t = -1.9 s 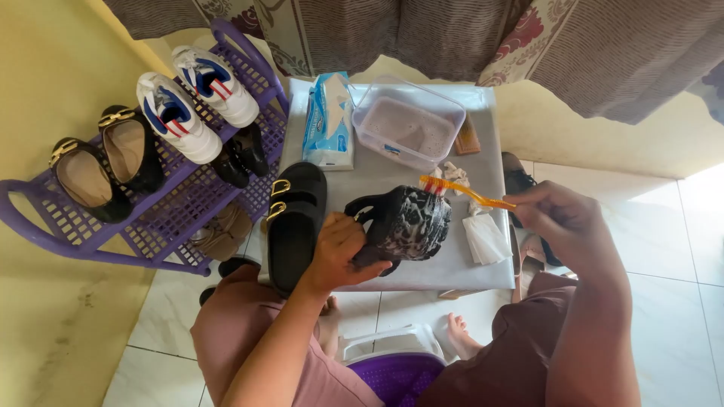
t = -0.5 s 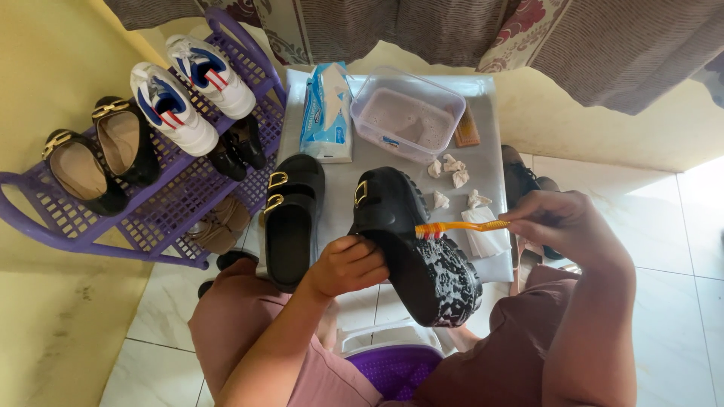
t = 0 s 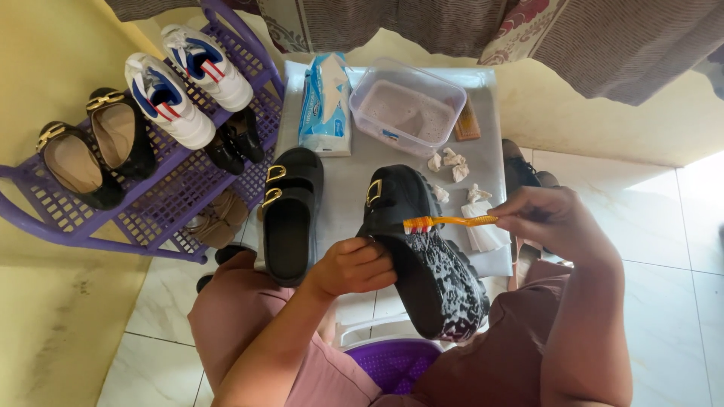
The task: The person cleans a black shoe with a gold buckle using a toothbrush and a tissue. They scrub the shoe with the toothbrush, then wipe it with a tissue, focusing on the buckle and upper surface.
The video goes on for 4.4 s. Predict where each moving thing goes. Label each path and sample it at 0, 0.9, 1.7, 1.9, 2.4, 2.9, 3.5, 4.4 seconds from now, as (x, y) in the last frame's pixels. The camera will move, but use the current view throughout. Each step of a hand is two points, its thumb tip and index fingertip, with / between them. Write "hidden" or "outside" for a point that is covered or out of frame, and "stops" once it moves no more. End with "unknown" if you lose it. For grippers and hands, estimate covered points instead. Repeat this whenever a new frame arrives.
black platform sandal with gold buckles: (424, 251) (404, 227) (405, 230) (402, 240) (371, 233) (366, 227) (385, 232) (372, 224)
orange toothbrush: (455, 222) (469, 212) (457, 207) (455, 210) (445, 209) (430, 205) (451, 124) hidden
white tissue sheet: (484, 228) (484, 228) (484, 228) (484, 228) (523, 204) (479, 196) (478, 115) (431, 141)
left hand: (392, 255)/(385, 271) (378, 237)/(375, 252) (387, 247)/(375, 252) (384, 257)/(376, 261) (353, 253)/(341, 266) (345, 247)/(336, 260) (366, 252)/(353, 257) (356, 243)/(339, 253)
right hand: (498, 223)/(496, 221) (512, 216)/(511, 214) (492, 210)/(503, 208) (483, 228)/(496, 220) (524, 203)/(532, 187) (458, 216)/(462, 212) (467, 136)/(474, 131) (418, 157)/(430, 137)

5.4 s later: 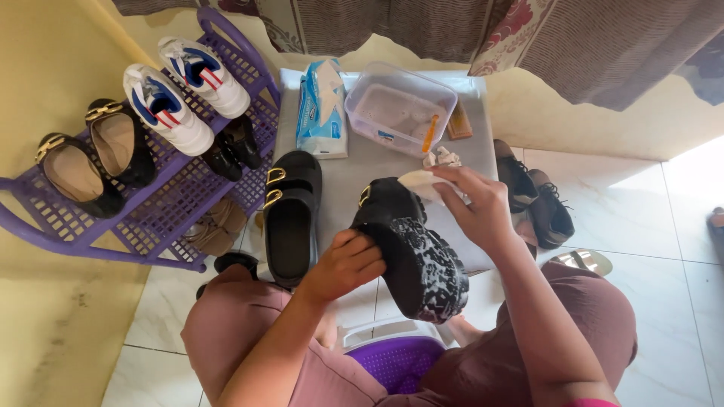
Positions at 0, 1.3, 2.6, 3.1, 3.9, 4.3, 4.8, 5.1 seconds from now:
black platform sandal with gold buckles: (409, 246) (391, 221) (400, 234) (402, 235) (402, 227) (392, 211) (389, 200) (408, 224)
white tissue sheet: (424, 183) (443, 204) (437, 203) (433, 215) (411, 243) (420, 220) (419, 220) (440, 207)
left hand: (389, 263)/(380, 268) (374, 222)/(371, 233) (382, 238)/(381, 243) (383, 236)/(382, 241) (386, 240)/(382, 241) (383, 239)/(379, 234) (384, 234)/(373, 227) (394, 240)/(386, 236)
right hand: (434, 182)/(429, 171) (457, 195)/(439, 194) (449, 194)/(432, 187) (444, 204)/(423, 209) (446, 242)/(411, 260) (439, 234)/(404, 239) (437, 241)/(404, 251) (457, 204)/(432, 205)

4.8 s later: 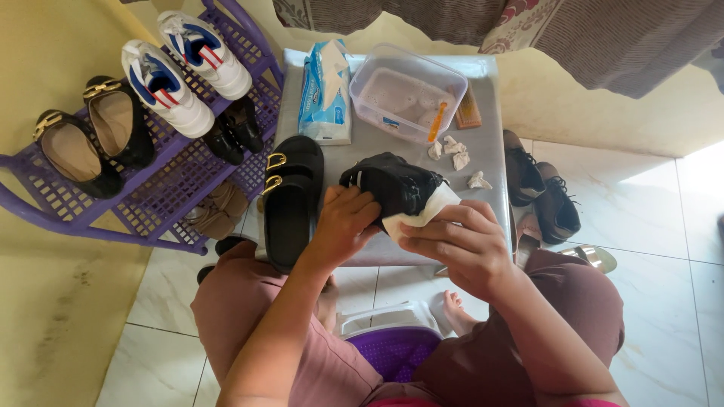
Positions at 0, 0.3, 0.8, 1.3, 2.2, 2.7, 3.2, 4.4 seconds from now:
black platform sandal with gold buckles: (391, 190) (410, 216) (394, 207) (399, 198) (401, 159) (392, 155) stops
white tissue sheet: (421, 215) (443, 201) (429, 205) (422, 224) (426, 191) (457, 175) (423, 192) (409, 130)
left hand: (384, 225)/(373, 218) (395, 232)/(386, 228) (381, 225)/(381, 219) (385, 227)/(378, 224) (399, 210)/(382, 201) (390, 208)/(379, 196) (395, 208)/(383, 201) (398, 206)/(388, 187)
right hand: (438, 237)/(404, 245) (462, 198)/(435, 199) (439, 232)/(406, 237) (421, 260)/(404, 259) (428, 209)/(399, 205) (486, 176)/(463, 166) (437, 183)/(428, 176) (419, 147)/(396, 135)

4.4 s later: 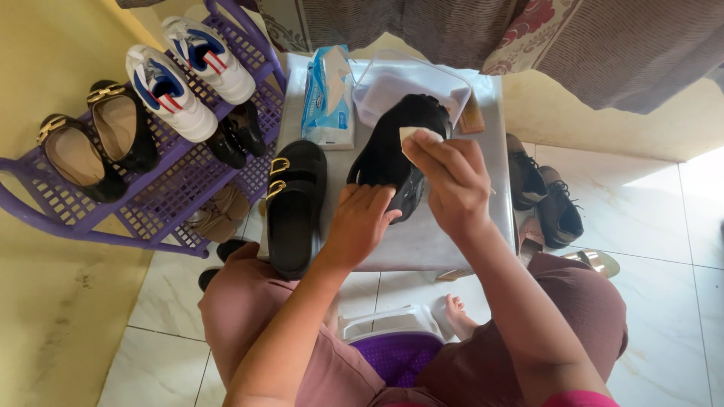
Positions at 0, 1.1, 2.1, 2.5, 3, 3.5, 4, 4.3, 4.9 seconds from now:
black platform sandal with gold buckles: (396, 156) (400, 152) (378, 200) (378, 218) (375, 232) stops
white tissue sheet: (416, 137) (422, 195) (446, 210) (444, 203) (433, 209) (423, 209) (416, 213) (412, 214) (413, 218)
left hand: (403, 212)/(393, 193) (405, 212)/(393, 192) (373, 207)/(369, 185) (386, 208)/(390, 191) (404, 206)/(411, 197) (384, 199)/(390, 194) (397, 212)/(402, 212) (408, 218)/(401, 204) (405, 219)/(399, 202)
right hand: (427, 154)/(403, 142) (429, 204)/(411, 204) (454, 209)/(456, 207) (452, 204)/(450, 195) (443, 200)/(438, 194) (442, 199)/(440, 201) (421, 215)/(434, 187) (416, 218)/(425, 182) (439, 216)/(418, 218)

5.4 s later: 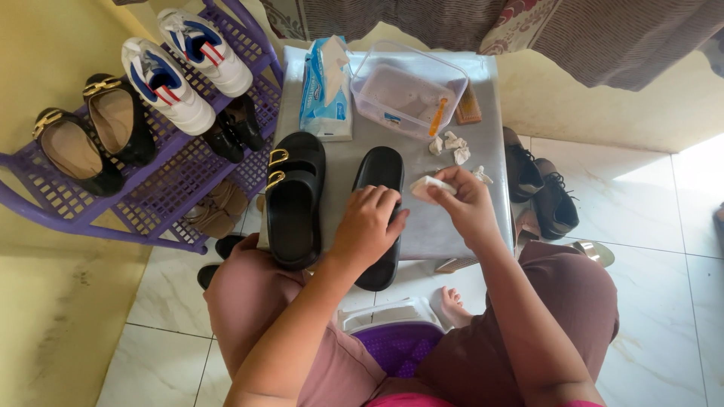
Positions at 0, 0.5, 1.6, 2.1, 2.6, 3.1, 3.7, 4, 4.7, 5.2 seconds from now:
black platform sandal with gold buckles: (376, 218) (396, 232) (387, 213) (388, 220) (389, 232) (387, 216) (399, 236) (382, 208) (379, 207) (371, 204)
white tissue sheet: (430, 189) (448, 161) (407, 199) (412, 193) (424, 181) (391, 227) (458, 164) (396, 208) (378, 245) (366, 264)
left hand: (406, 212)/(398, 204) (400, 206)/(373, 226) (361, 186)/(344, 213) (372, 191)/(352, 217) (379, 200)/(355, 223) (362, 186)/(344, 213) (382, 208)/(355, 228) (358, 181)/(341, 209) (341, 173)/(338, 199) (338, 168)/(333, 193)
right hand: (432, 190)/(435, 182) (453, 165)/(444, 154) (417, 213)/(390, 210) (420, 213)/(396, 210) (432, 200)/(416, 199) (404, 246)/(381, 248) (472, 169)/(454, 162) (408, 225)/(388, 229) (403, 265)/(373, 271) (388, 292)/(366, 295)

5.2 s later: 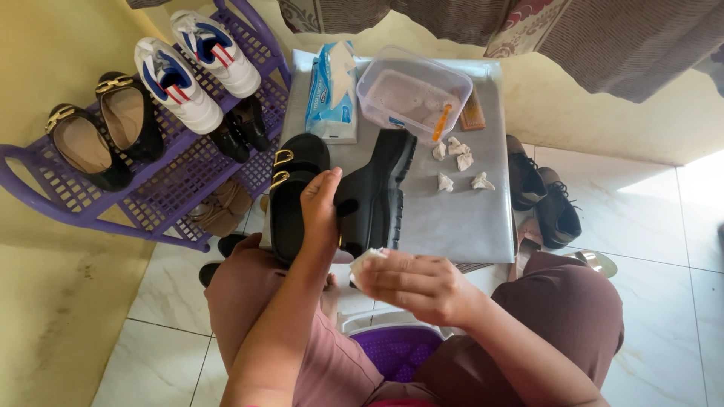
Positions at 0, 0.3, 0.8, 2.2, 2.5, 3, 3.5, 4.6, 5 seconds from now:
black platform sandal with gold buckles: (373, 207) (378, 212) (392, 225) (397, 226) (399, 216) (398, 217) (399, 208) (389, 206) (394, 198)
white tissue sheet: (366, 265) (389, 224) (402, 206) (408, 199) (437, 178) (431, 210) (444, 177) (429, 205) (418, 192)
left hand: (342, 170)/(336, 194) (354, 178)/(348, 197) (379, 195)/(355, 221) (415, 247)/(392, 220) (412, 242)/(399, 183) (408, 241)/(395, 186) (400, 234)/(394, 177) (362, 233)/(379, 177) (395, 211)/(380, 183)
right hand: (387, 292)/(366, 295) (417, 242)/(400, 242) (420, 223)/(395, 223) (417, 207)/(414, 210) (439, 189)/(432, 190) (436, 213)/(434, 220) (442, 187)/(441, 186) (431, 216)/(433, 215) (424, 199)/(423, 199)

